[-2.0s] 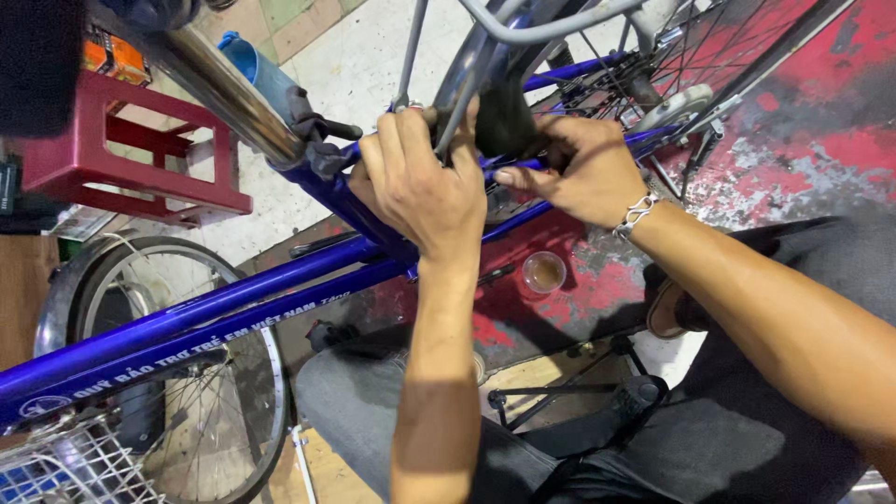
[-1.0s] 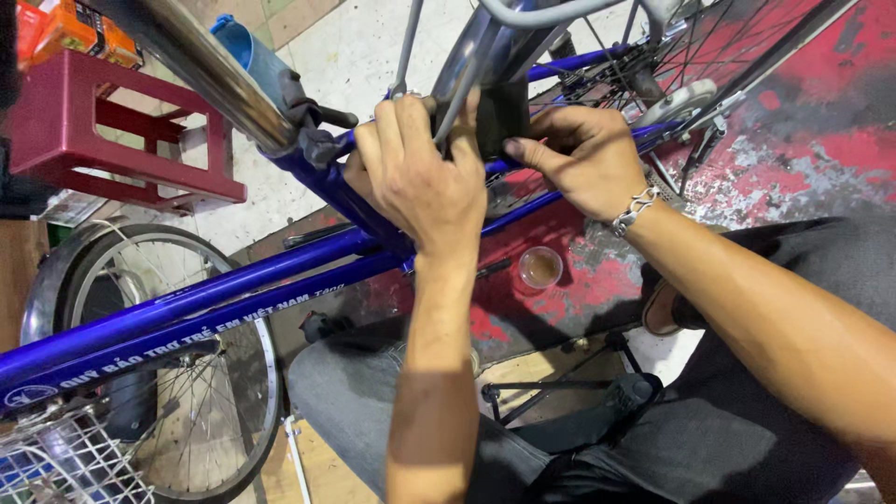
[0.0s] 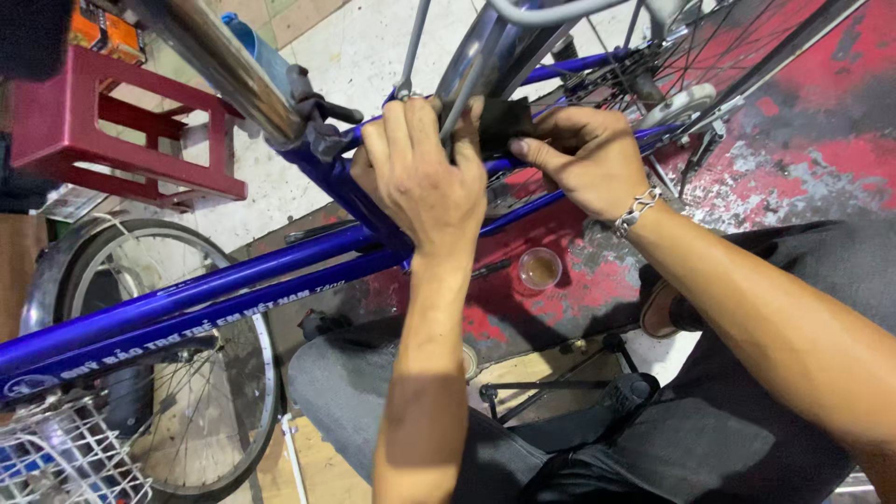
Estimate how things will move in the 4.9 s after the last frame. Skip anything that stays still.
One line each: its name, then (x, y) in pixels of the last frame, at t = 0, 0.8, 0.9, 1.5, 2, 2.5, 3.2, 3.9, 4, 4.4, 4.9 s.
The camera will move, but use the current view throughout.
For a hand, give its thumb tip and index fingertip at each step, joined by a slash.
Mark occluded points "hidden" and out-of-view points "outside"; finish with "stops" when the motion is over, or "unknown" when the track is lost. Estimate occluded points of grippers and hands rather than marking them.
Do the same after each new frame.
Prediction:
black sandpaper piece: (500, 126) (503, 116) (507, 109) (506, 112) (586, 126) (589, 121) (594, 180) (577, 174) (574, 172) (562, 167) (638, 21)
left hand: (476, 98)/(437, 112) (482, 87)/(435, 112) (483, 84)/(433, 112) (478, 93)/(437, 115) (507, 167)/(467, 124) (551, 168)/(504, 112) (520, 290)/(517, 281) (552, 267)/(551, 264) (553, 263)/(554, 256) (555, 170)/(544, 157) (623, 45)/(618, 34)
right hand: (518, 144)/(530, 144) (516, 141)/(530, 138) (515, 141)/(528, 141) (512, 129)/(522, 125) (598, 139)/(605, 132) (605, 134)/(609, 128) (586, 218)/(590, 182) (584, 219)/(595, 200) (592, 223)/(599, 205) (590, 157)/(592, 109) (661, 53)/outside

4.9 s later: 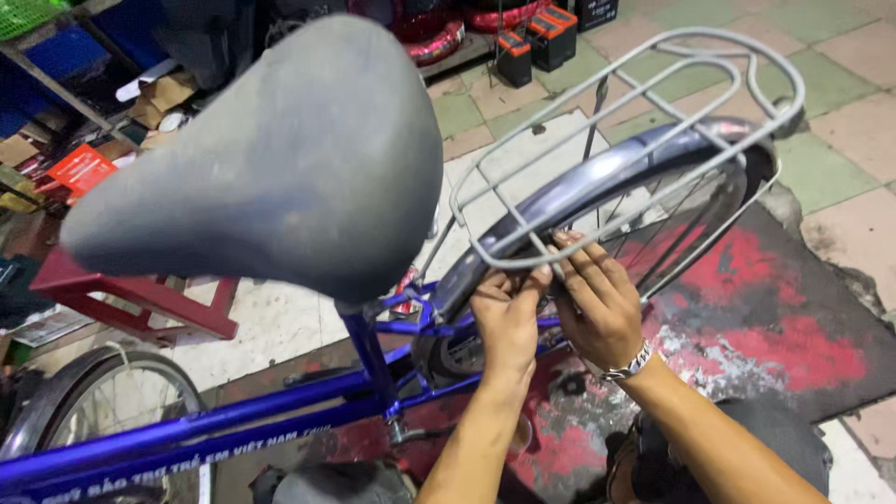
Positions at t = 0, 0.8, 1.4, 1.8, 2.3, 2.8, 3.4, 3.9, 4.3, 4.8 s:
black sandpaper piece: (549, 258) (553, 224) (548, 218) (556, 223) (566, 228) (518, 275) (570, 218) hidden hidden hidden
left hand: (543, 266)/(539, 259) (614, 449)/(602, 445) (496, 345)/(477, 325) (467, 256)/(470, 265) (464, 250)/(465, 251) (468, 255)/(468, 252) (471, 260)/(466, 255) (474, 267)/(469, 259) (477, 274)/(475, 270) (472, 270)/(474, 274)
right hand: (563, 278)/(552, 245) (563, 260)/(543, 232) (552, 264)/(528, 235) (560, 270)/(546, 238) (546, 279)/(535, 258) (543, 296)/(520, 274) (564, 266)/(545, 236) (552, 283)/(531, 261) (528, 297)/(505, 275) (534, 295)/(514, 273)

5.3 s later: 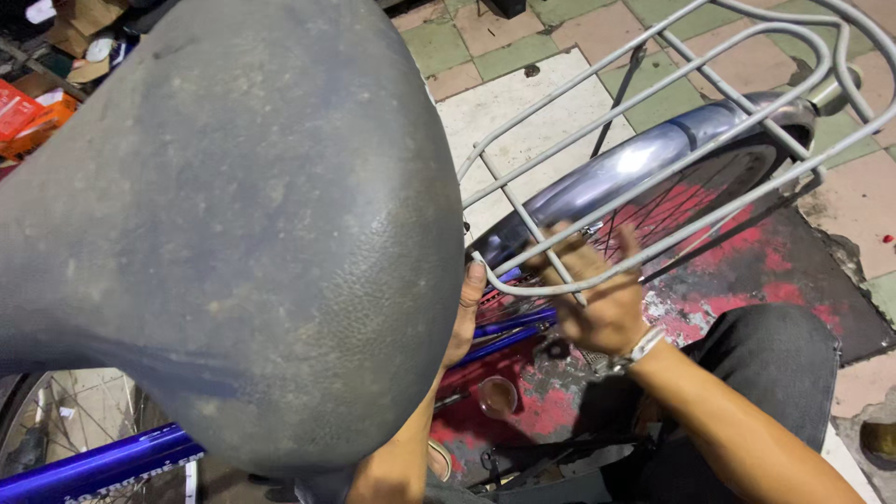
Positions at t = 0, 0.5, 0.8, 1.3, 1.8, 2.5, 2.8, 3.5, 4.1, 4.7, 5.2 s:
black sandpaper piece: hidden hidden hidden (500, 258) (511, 256) (594, 192) (596, 189) (601, 181) hidden hidden hidden
left hand: (481, 263)/(476, 262) (477, 260)/(463, 246) (478, 260)/(453, 228) (477, 260)/(441, 210) (478, 259)/(443, 209) stops
right hand: (557, 276)/(536, 261) (564, 274)/(543, 227) (544, 278)/(523, 241) (518, 296)/(498, 267) (524, 294)/(505, 268) (573, 254)/(559, 214) (531, 283)/(512, 253) (582, 235)/(570, 201) (563, 265)/(543, 256) (514, 288)/(494, 263) (519, 284)/(501, 259)

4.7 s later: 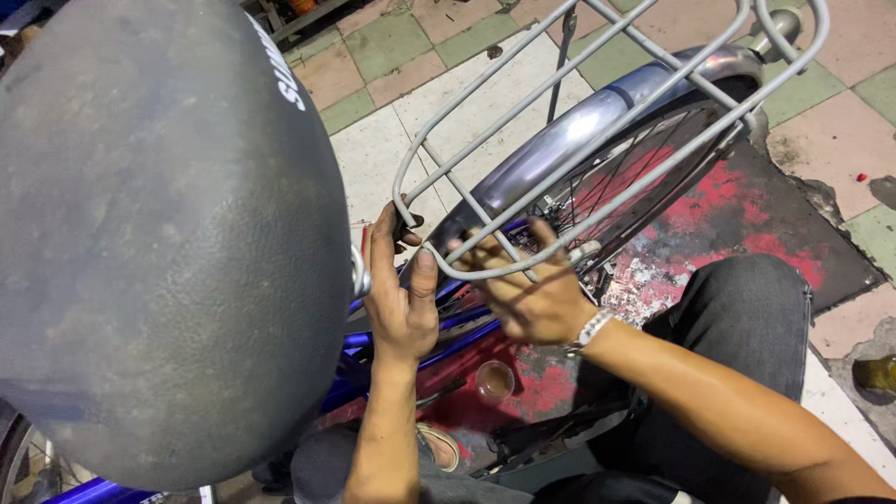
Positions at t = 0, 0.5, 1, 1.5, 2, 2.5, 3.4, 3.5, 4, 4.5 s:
black sandpaper piece: hidden hidden hidden hidden hidden hidden (491, 211) (490, 212) (494, 222) (500, 234)
left hand: (428, 250)/(393, 203) (426, 247)/(395, 202) (423, 240)/(393, 198) (422, 244)/(393, 202) (420, 249)/(389, 203) (420, 247)/(389, 202) (434, 297)/(373, 260) (453, 296)/(386, 275) (471, 246)/(370, 220) (465, 258)/(367, 220)
right hand: (486, 281)/(461, 257) (490, 275)/(468, 252) (505, 256)/(482, 224) (506, 261)/(484, 237) (527, 247)/(496, 210) (532, 242)/(511, 205) (495, 261)/(473, 229) (498, 264)/(479, 225) (529, 237)/(515, 188) (500, 215)/(500, 153)

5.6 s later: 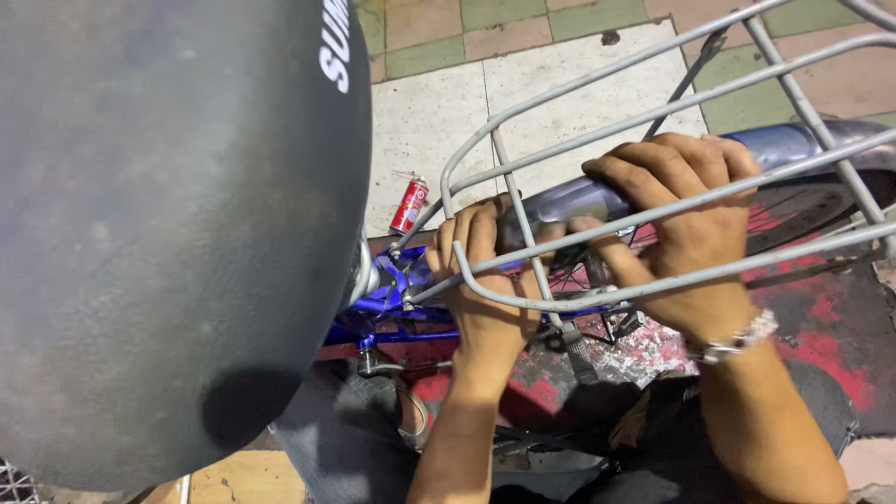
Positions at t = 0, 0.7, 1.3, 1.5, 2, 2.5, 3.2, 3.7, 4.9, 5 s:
black sandpaper piece: (536, 237) (513, 235) (515, 240) (514, 238) (512, 242) (523, 239) (515, 240) (504, 237) (515, 229) (504, 231)
right hand: (575, 221)/(598, 160) (604, 202)/(591, 162) (605, 204)/(589, 165) (605, 204)/(590, 163) (601, 207)/(589, 163) (584, 222)/(592, 161) (603, 209)/(587, 160) stops

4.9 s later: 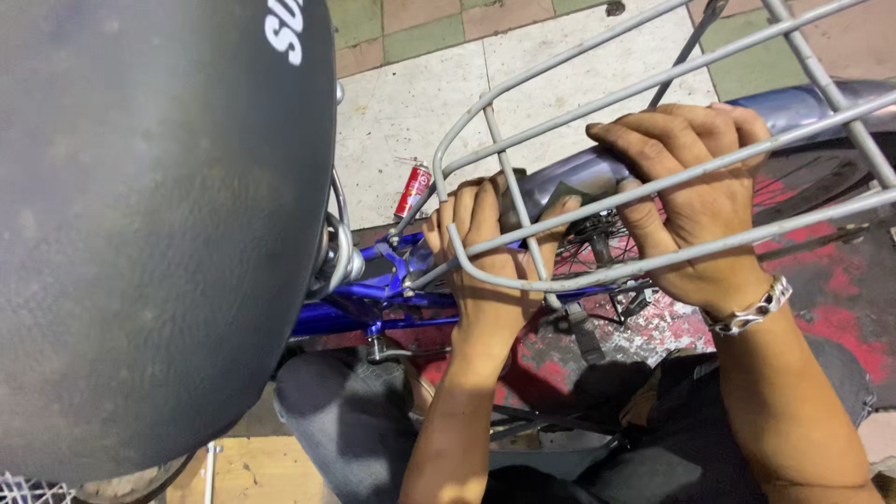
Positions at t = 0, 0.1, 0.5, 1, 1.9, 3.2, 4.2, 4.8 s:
left hand: (561, 217)/(493, 181) (551, 223)/(493, 182) (553, 225)/(492, 185) (573, 223)/(492, 182) (562, 218)/(498, 179) (572, 210)/(491, 170) (556, 200)/(496, 173) (556, 198)/(506, 176)
right hand: (610, 188)/(598, 134) (611, 189)/(599, 135) (611, 194)/(598, 136) (607, 190)/(597, 133) (579, 221)/(595, 138) (612, 177)/(598, 132) (605, 186)/(597, 129) (606, 188)/(596, 133)

